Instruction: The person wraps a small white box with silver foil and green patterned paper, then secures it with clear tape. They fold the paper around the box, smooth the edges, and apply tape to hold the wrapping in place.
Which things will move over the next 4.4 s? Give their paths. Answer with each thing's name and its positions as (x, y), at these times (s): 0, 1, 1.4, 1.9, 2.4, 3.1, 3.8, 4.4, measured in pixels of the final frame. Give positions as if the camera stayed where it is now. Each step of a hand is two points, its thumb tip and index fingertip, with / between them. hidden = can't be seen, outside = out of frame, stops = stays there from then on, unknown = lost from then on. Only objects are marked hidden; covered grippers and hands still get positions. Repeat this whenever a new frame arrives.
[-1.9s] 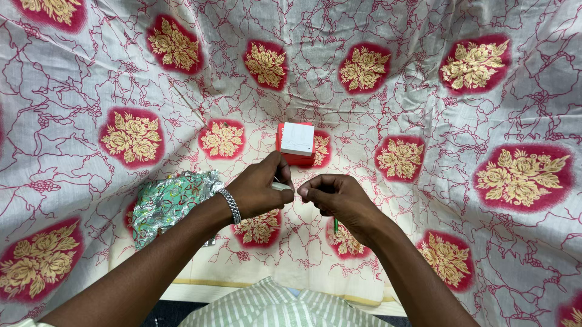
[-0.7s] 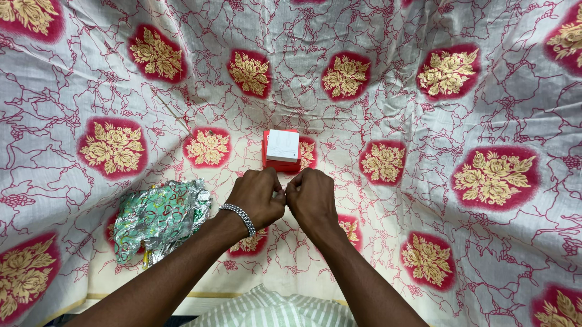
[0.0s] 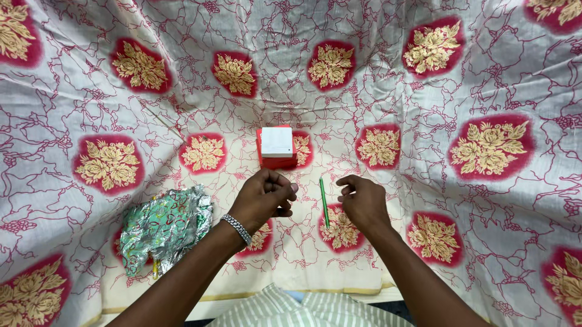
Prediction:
roll of clear tape: hidden (286, 215) (295, 209) (293, 204) (288, 203) (295, 205) (340, 209) (368, 198)
left hand: (294, 188)/(285, 186) (296, 205)/(297, 198) (308, 206)/(295, 187) (303, 201)/(295, 196) (296, 204)/(292, 194) (303, 210)/(292, 193) (354, 221)/(336, 204) (368, 206)/(361, 192)
right hand: (344, 199)/(340, 185) (375, 206)/(366, 189) (358, 202)/(354, 194) (366, 195)/(366, 194) (396, 249)/(390, 235) (386, 223)/(373, 206) (372, 215)/(370, 210) (374, 201)/(379, 181)

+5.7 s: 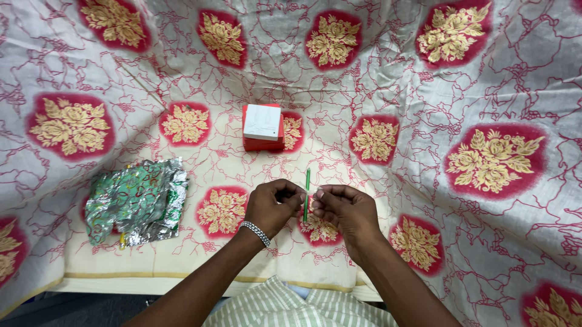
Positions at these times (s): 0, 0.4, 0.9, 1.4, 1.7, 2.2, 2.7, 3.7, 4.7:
left hand: (303, 197)/(302, 196) (257, 214)/(257, 207) (230, 207)/(231, 195) (206, 198)/(212, 203) (205, 204)/(207, 199) (189, 215)/(192, 219) (155, 221)/(163, 246) (215, 162)/(208, 150) (221, 85)/(245, 102)
right hand: (323, 193)/(321, 192) (269, 204)/(264, 203) (246, 193)/(248, 190) (208, 206)/(209, 200) (201, 199)/(210, 200) (180, 209)/(194, 222) (151, 242)/(153, 244) (251, 169)/(268, 156) (241, 117)/(268, 102)

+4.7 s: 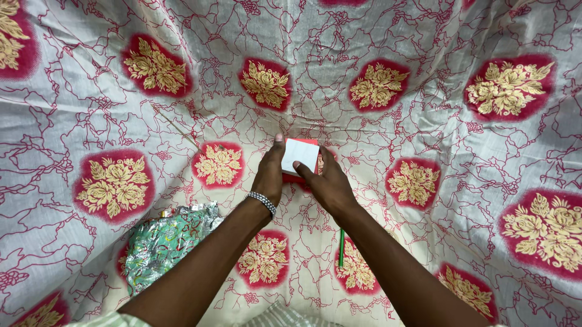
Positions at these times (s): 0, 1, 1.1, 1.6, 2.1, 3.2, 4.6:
small white box: (300, 157) (293, 235) (283, 251) (285, 246) (311, 187) (332, 171) (333, 194)
red Warp box: (300, 171) (300, 171) (300, 171) (300, 171) (300, 171) (269, 166) (291, 243)
left hand: (276, 137)/(293, 148) (277, 226)/(269, 223) (274, 233)/(270, 233) (280, 234)/(275, 228) (287, 190)/(279, 176) (258, 176)/(249, 156) (280, 252)/(264, 227)
right hand: (295, 169)/(317, 149) (293, 243)/(299, 229) (292, 256)/(299, 247) (297, 253)/(300, 227) (324, 196)/(328, 186) (334, 162)/(347, 147) (306, 248)/(317, 228)

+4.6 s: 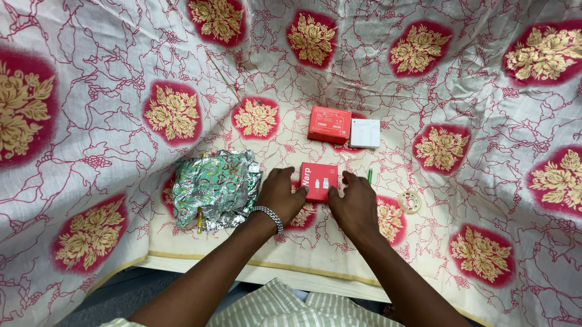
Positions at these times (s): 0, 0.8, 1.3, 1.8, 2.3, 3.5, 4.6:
red Warp box: (318, 182) (323, 193) stops
silver foil sheet with green patterned side: (211, 185) (211, 185) (212, 194) (216, 188) (212, 188) (195, 135) (340, 161)
left hand: (306, 190)/(292, 168) (222, 205)/(227, 174) (229, 209)/(226, 187) (224, 205)/(228, 188) (217, 207)/(217, 196) (197, 88)/(213, 83) (241, 176)/(252, 156)
right hand: (331, 188)/(343, 173) (281, 209)/(275, 196) (282, 214)/(277, 201) (279, 214)/(274, 202) (278, 209)/(274, 200) (256, 188)/(239, 193) (354, 193)/(345, 193)

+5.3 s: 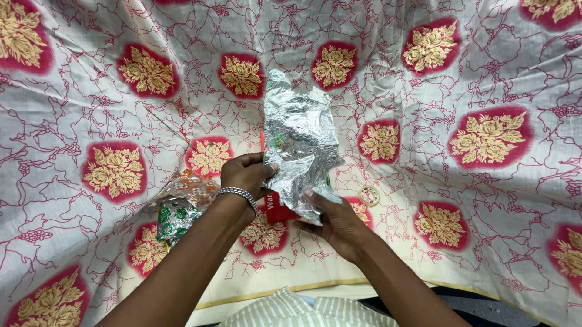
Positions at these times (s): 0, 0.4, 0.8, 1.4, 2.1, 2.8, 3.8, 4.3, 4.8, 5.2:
small white box: (312, 146) (312, 146) (312, 146) (312, 146) (307, 135) (335, 126) (343, 177) (342, 184) (330, 182) (316, 179)
red Warp box: (278, 207) (278, 207) (278, 207) (278, 207) hidden hidden hidden (286, 194) (245, 157) (237, 167)
silver foil sheet with green patterned side: (300, 145) (305, 168) (280, 181) (247, 170) (274, 169) (288, 157) (308, 173) (324, 189) (313, 188) (297, 188)
left hand: (275, 166)/(270, 159) (273, 171)/(272, 165) (251, 179)/(248, 180) (231, 182)/(229, 176) (257, 173)/(255, 169) (269, 165)/(268, 162) (283, 184)/(276, 179) (279, 224)/(287, 180) (251, 176)/(242, 144) (285, 190)/(279, 185)
right hand: (310, 190)/(303, 191) (332, 167)/(331, 167) (314, 176)/(309, 177) (324, 189)/(320, 180) (308, 147)/(322, 149) (345, 134)/(343, 138) (356, 177)/(337, 178) (354, 185)/(350, 187) (342, 183)/(336, 186) (328, 177)/(324, 181)

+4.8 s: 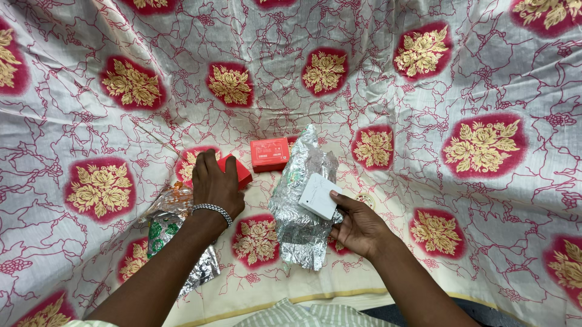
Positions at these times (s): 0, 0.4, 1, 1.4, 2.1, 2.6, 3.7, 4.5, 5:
small white box: (320, 196) (306, 194) (318, 194) (288, 232) (288, 229) (287, 233) (290, 243) (286, 247) (274, 236)
red Warp box: (233, 172) (224, 182) stops
silver foil sheet with green patterned side: (304, 200) (288, 200) (288, 208) (283, 211) (282, 212) (283, 208) (286, 210) (290, 211) (277, 205)
left hand: (240, 189)/(230, 157) (276, 202)/(270, 197) (274, 239)/(277, 222) (261, 246)/(269, 226) (293, 292)/(290, 241) (288, 264)/(284, 240) (284, 268)/(278, 258) (276, 263)/(267, 257) (268, 254)/(260, 251)
right hand: (333, 195)/(328, 197) (318, 189)/(315, 192) (329, 192)/(329, 196) (300, 224)/(304, 206) (308, 269)/(308, 259) (300, 253)/(300, 240) (295, 272)/(296, 242) (300, 252)/(302, 243) (289, 256)/(284, 234)

